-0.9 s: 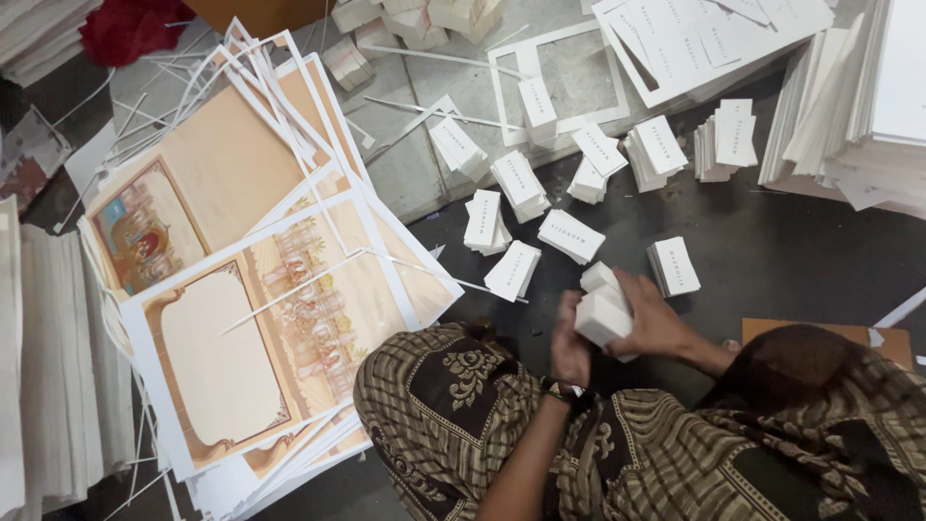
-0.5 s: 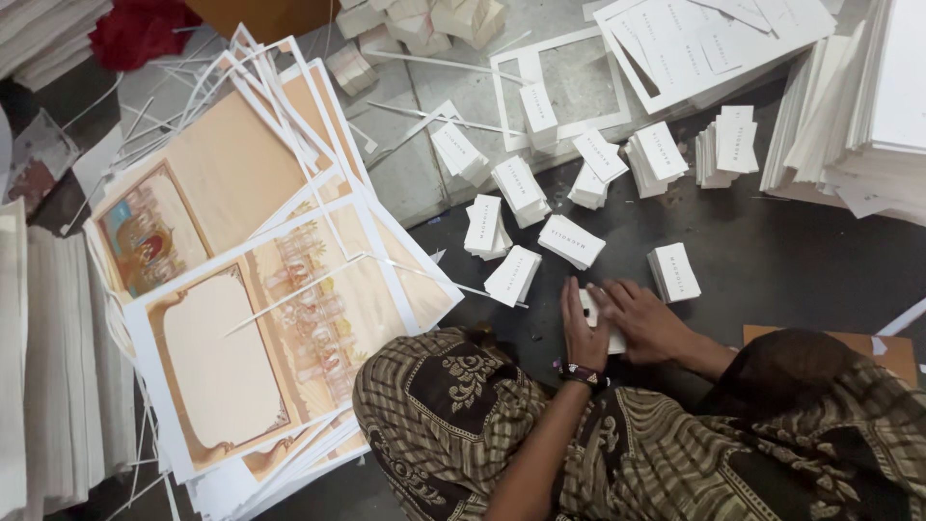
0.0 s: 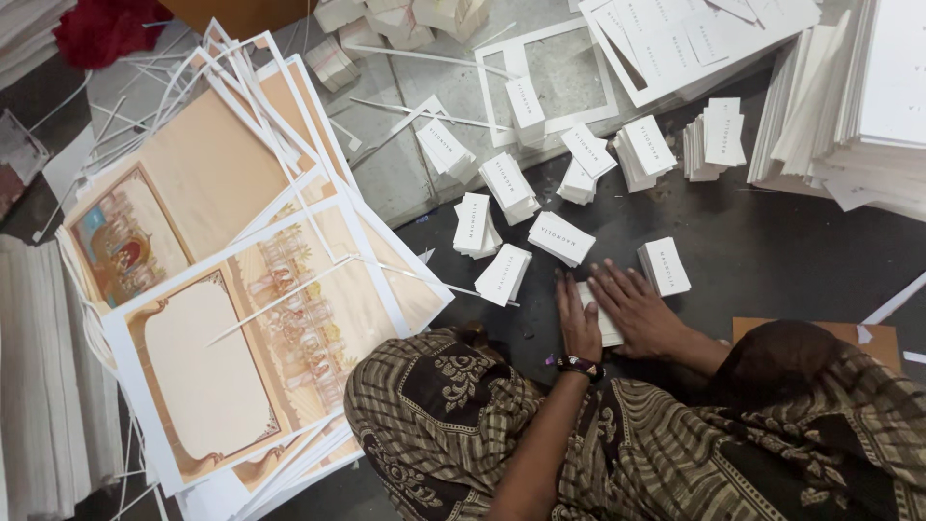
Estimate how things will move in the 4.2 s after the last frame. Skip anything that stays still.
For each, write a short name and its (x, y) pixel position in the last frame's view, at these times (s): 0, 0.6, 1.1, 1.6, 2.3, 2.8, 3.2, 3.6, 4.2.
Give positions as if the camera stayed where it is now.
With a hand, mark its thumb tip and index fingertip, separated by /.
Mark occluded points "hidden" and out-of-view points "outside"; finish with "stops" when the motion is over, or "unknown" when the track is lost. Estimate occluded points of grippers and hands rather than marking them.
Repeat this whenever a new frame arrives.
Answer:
thick stack of white cards: (602, 313) (605, 314) (601, 310) (597, 307) (635, 247) (532, 244) (518, 251) (530, 254) (560, 254)
left hand: (592, 299)/(568, 273) (596, 310)/(559, 276) (582, 296)/(578, 277) (566, 293)/(543, 277) (639, 304)/(618, 211) (484, 286)/(556, 200) (458, 285)/(535, 182) (495, 315)/(545, 189) (537, 312)/(568, 207)
right hand: (613, 348)/(589, 278) (617, 318)/(626, 266) (606, 334)/(601, 276) (612, 337)/(591, 273) (634, 290)/(630, 198) (622, 223)/(601, 179) (566, 178)/(558, 184) (590, 175)/(582, 181) (607, 178)/(600, 183)

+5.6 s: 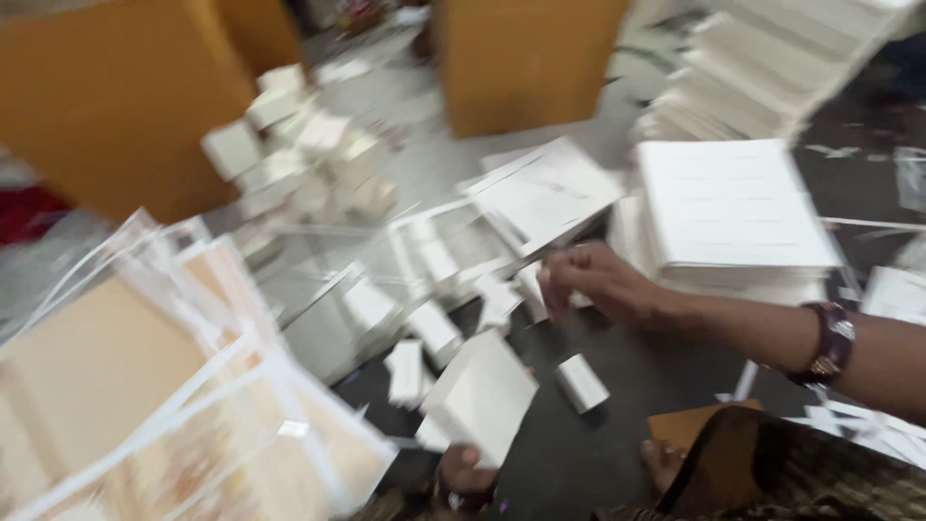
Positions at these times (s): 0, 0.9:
thick stack of white cards: (480, 397) (514, 404)
left hand: (477, 457)/(487, 401) (511, 437)/(517, 397)
right hand: (555, 276)/(559, 296) (704, 248)/(723, 215)

